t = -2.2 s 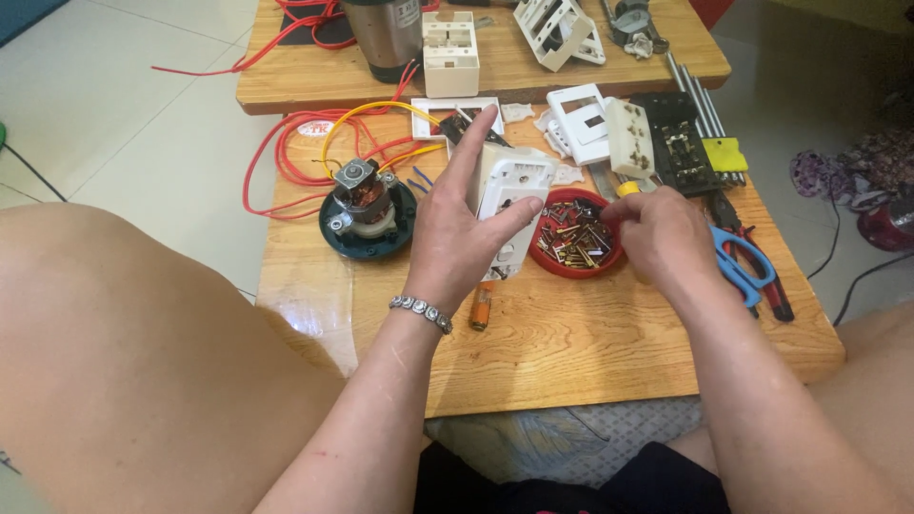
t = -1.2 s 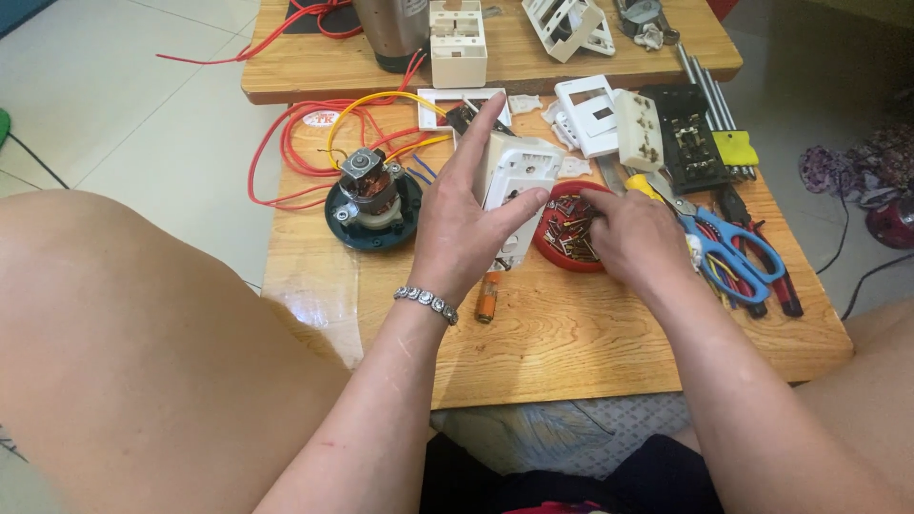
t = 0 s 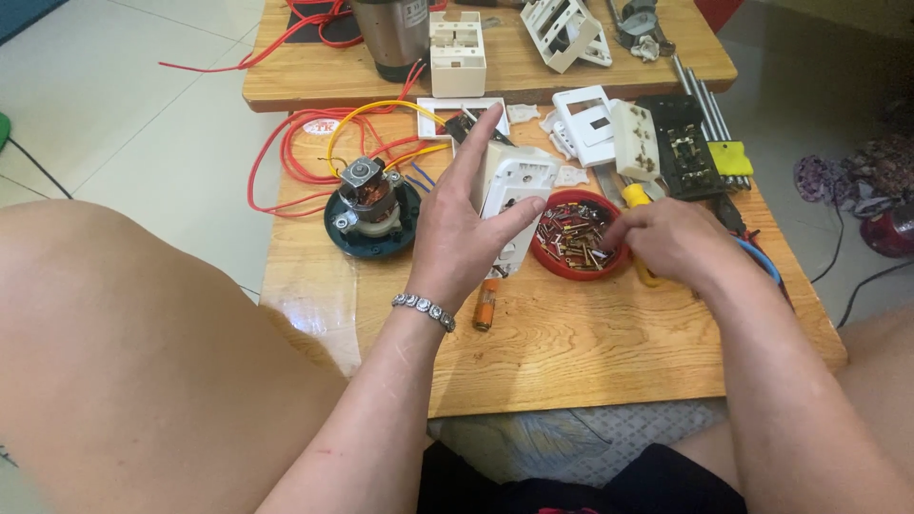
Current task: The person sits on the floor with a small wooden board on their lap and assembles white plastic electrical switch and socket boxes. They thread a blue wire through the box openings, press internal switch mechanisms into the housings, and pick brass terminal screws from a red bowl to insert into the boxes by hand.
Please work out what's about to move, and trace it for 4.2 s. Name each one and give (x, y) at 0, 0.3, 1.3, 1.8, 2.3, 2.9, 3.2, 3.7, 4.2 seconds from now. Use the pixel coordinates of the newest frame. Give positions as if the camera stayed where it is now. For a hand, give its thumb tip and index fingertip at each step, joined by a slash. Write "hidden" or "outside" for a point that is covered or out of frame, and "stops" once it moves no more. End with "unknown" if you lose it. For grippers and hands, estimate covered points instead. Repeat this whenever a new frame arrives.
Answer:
right hand: (650, 243)/(606, 247) (631, 254)/(590, 260) (641, 251)/(608, 255) (642, 243)/(604, 246) (634, 239)/(603, 244) (632, 240)/(601, 245) (627, 239)/(600, 243) (635, 244)/(617, 246) (648, 245)/(606, 245)

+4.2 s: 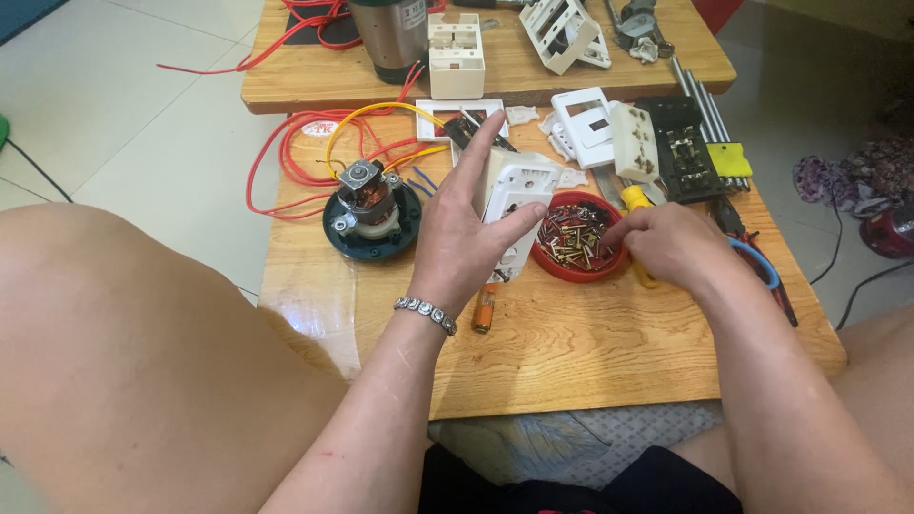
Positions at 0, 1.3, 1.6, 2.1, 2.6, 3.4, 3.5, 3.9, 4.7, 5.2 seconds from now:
white switch and socket box: (516, 211) (489, 192) (484, 187) (484, 189) (500, 198) (500, 200) (501, 202) (508, 203) stops
long metal screw: hidden hidden hidden hidden hidden hidden hidden (598, 164) (579, 141) (573, 146)
left hand: (539, 219)/(499, 110) (519, 165)/(452, 98) (505, 159)/(441, 111) (506, 159)/(442, 111) (537, 182)/(475, 121) (540, 187)/(479, 119) (541, 190)/(482, 123) (544, 196)/(490, 128) (535, 204)/(492, 131) (535, 204)/(492, 131)
right hand: (648, 248)/(607, 248) (601, 249)/(610, 252) (599, 246)/(610, 252) (601, 244)/(607, 252) (599, 248)/(603, 249) (598, 247)/(602, 252) (610, 230)/(613, 237) (611, 171)/(602, 160) (589, 172)/(593, 152) (588, 174)/(587, 158)

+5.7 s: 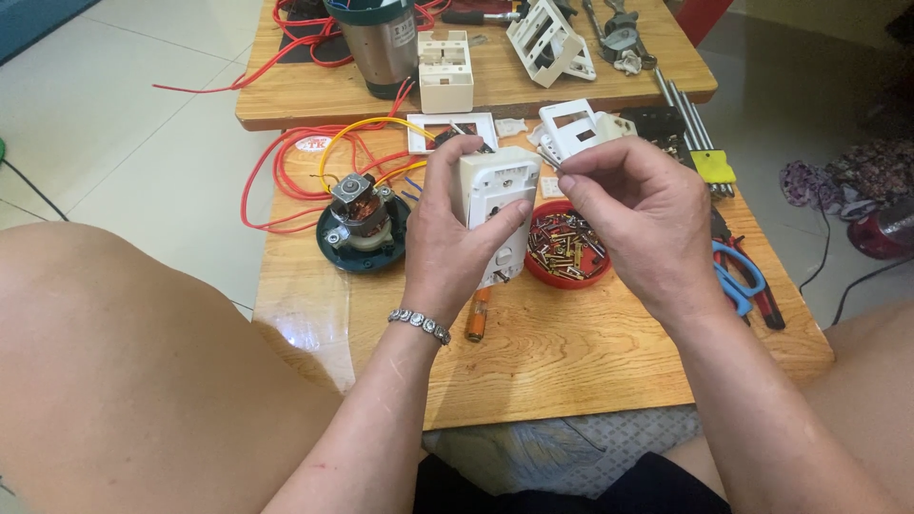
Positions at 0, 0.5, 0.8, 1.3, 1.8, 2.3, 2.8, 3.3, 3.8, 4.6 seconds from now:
white switch and socket box: (498, 213) (498, 213) (499, 213) (502, 213) (506, 215) (502, 207) (507, 202) stops
long metal screw: (548, 163) (542, 167) (544, 167) (525, 187) (524, 196) (521, 202) (521, 215) (524, 219) (523, 222) hidden
left hand: (524, 212)/(479, 142) (523, 214)/(479, 144) (524, 213)/(476, 142) (525, 214)/(482, 147) (532, 219)/(489, 155) (529, 219)/(485, 158) (530, 227)/(496, 152) (533, 238)/(504, 175) (532, 239)/(503, 180) (523, 232)/(506, 176)
right hand: (570, 186)/(568, 173) (560, 192)/(557, 181) (563, 191)/(559, 182) (545, 206)/(539, 196) (540, 215)/(533, 205) (535, 222)/(537, 211) (535, 226)/(537, 232) (534, 233)/(526, 253) (535, 227)/(520, 245) (540, 217)/(533, 244)

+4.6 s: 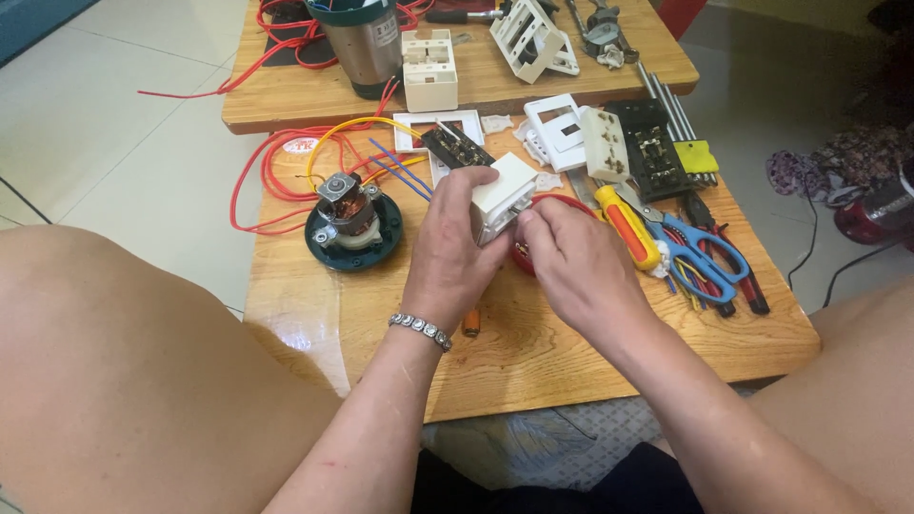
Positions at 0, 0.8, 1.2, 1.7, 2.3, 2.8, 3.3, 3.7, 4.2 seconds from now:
left hand: (512, 230)/(494, 176) (515, 189)/(470, 139) (523, 189)/(476, 142) (513, 185)/(475, 142) (516, 187)/(485, 145) (523, 193)/(477, 148) (527, 193)/(482, 148) (526, 205)/(488, 155) (526, 211)/(493, 163)
right hand: (528, 216)/(522, 242) (570, 204)/(558, 209) (555, 200)/(539, 202) (567, 199)/(547, 205) (573, 206)/(555, 207) (567, 209)/(551, 213) (553, 208)/(531, 212) (535, 206)/(532, 222) (531, 206)/(530, 226)

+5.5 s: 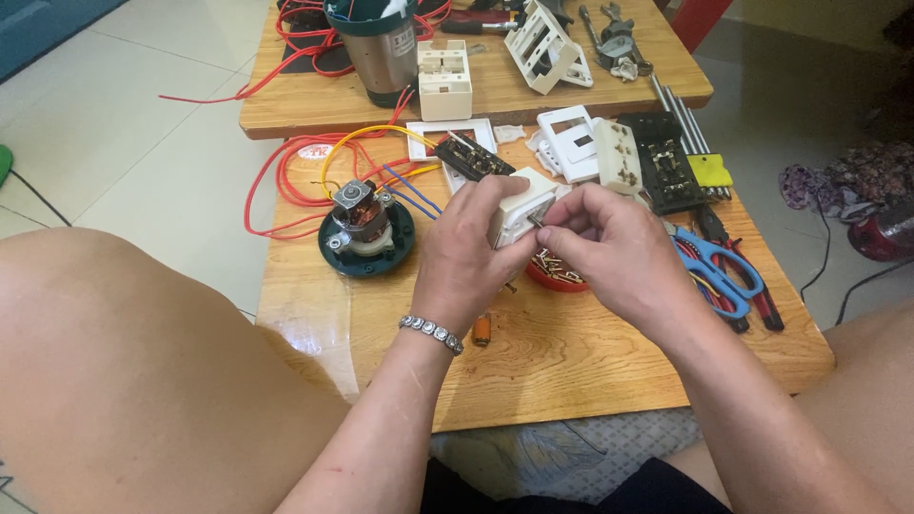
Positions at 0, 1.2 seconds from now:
right hand: (549, 238)/(552, 225) (556, 228)/(545, 248)

